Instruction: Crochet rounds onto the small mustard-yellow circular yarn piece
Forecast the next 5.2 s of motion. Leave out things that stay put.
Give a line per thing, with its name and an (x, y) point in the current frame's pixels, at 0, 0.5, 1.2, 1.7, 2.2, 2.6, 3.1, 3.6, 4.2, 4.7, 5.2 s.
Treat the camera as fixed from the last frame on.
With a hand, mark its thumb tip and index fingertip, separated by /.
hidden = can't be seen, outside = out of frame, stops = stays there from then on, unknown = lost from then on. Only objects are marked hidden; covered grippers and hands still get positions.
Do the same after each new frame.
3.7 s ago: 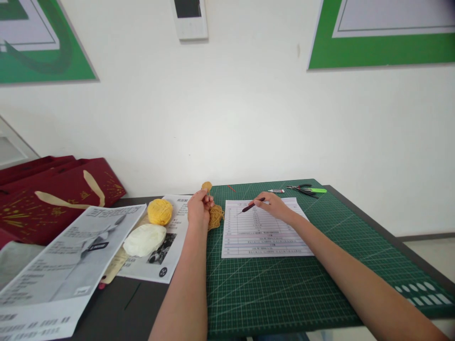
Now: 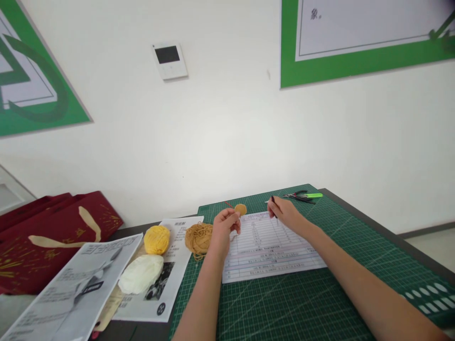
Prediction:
dark maroon crochet hook: (274, 207) (266, 218) (266, 215) (266, 216) (265, 216) (264, 217) (264, 217) (264, 217) (265, 215) (267, 212) hidden
small mustard-yellow crocheted circle: (240, 209) (250, 214) (253, 216) (253, 218) (255, 219) (255, 220) (255, 220) (255, 220) (257, 216) (260, 213) hidden
left hand: (239, 210)/(240, 206) (248, 215)/(250, 212) (251, 217)/(253, 217) stops
right hand: (263, 207)/(263, 204) (251, 214)/(250, 216) (251, 216)/(253, 218) (251, 219)/(254, 219) (251, 220)/(253, 220) (250, 221)/(252, 220) (250, 222)/(251, 220) (250, 223)/(251, 220) (250, 219)/(251, 216) (251, 214)/(252, 212) unknown

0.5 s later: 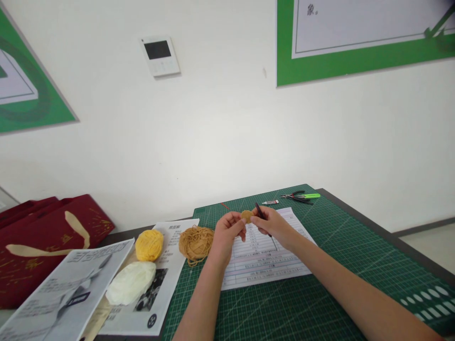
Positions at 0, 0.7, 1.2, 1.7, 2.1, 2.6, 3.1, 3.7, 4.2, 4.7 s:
small mustard-yellow crocheted circle: (247, 216) (249, 218) (250, 220) (251, 222) (251, 222) (251, 222) (252, 223) (254, 219) (257, 215) hidden

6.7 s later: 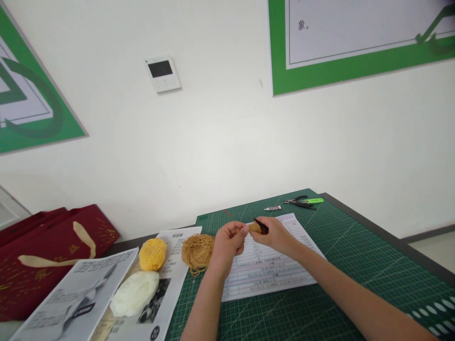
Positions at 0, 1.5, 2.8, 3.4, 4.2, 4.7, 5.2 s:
left hand: (247, 226)/(249, 226) (247, 228)/(249, 228) (221, 217)/(218, 213) (250, 227)/(252, 226) (244, 223)/(246, 226) (241, 222)/(241, 220) (225, 222)/(224, 225)
right hand: (248, 233)/(250, 230) (248, 227)/(250, 229) stops

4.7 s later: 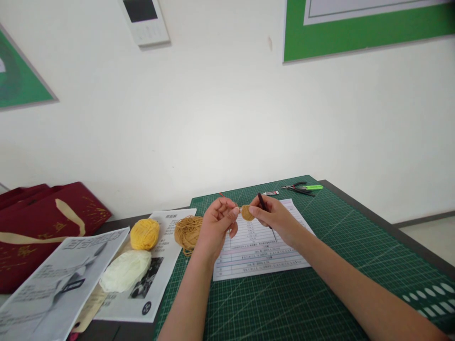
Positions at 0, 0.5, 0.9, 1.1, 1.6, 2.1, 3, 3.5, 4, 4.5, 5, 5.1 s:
dark maroon crochet hook: (265, 209) (266, 211) (270, 208) (284, 199) (254, 148) (251, 151) (256, 147) (254, 146) (305, 95) (305, 103) (310, 104) (313, 104)
small mustard-yellow crocheted circle: (247, 212) (247, 214) (248, 210) (257, 193) (205, 151) (199, 159) (213, 167) (211, 169) (209, 169) (198, 166) stops
left hand: (236, 206)/(236, 204) (219, 205)/(217, 208) (239, 204)/(239, 194) (247, 189)/(246, 164) (197, 147)/(177, 98) (187, 145)/(177, 107) (203, 144)/(184, 114) (213, 145)/(172, 112) (205, 145)/(171, 111) (192, 144)/(156, 111) (199, 144)/(160, 107) (198, 144)/(160, 108)
right hand: (246, 207)/(254, 211) (245, 209)/(253, 213) (247, 207)/(254, 211) (257, 184)/(264, 197) (205, 134)/(223, 160) (205, 150)/(218, 172) (207, 147)/(221, 167) (204, 149)/(217, 166) (378, 35)/(297, 85) (269, 95)/(251, 132) (270, 95)/(255, 137) (273, 96)/(259, 137)

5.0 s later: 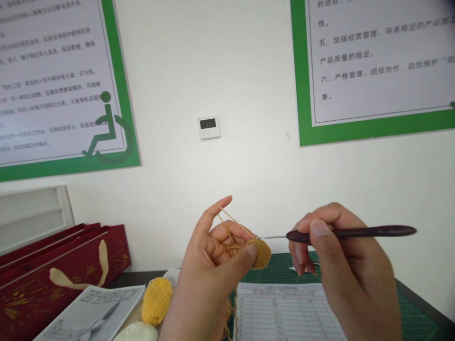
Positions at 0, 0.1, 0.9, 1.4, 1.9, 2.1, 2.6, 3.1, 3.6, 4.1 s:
dark maroon crochet hook: (341, 234) (344, 233) (344, 234) (339, 233) (324, 230) (299, 227) stops
small mustard-yellow crocheted circle: (259, 253) (259, 252) (257, 252) (258, 254) (260, 256) (264, 255) (267, 249) stops
right hand: (312, 220)/(303, 243) (314, 220)/(305, 242) (315, 221)/(307, 243) (311, 218)/(305, 245) (305, 216)/(299, 243) (288, 213)/(274, 225) (269, 232)/(269, 231) (271, 229)/(271, 229) (272, 230)/(271, 230) (269, 232)/(268, 231)

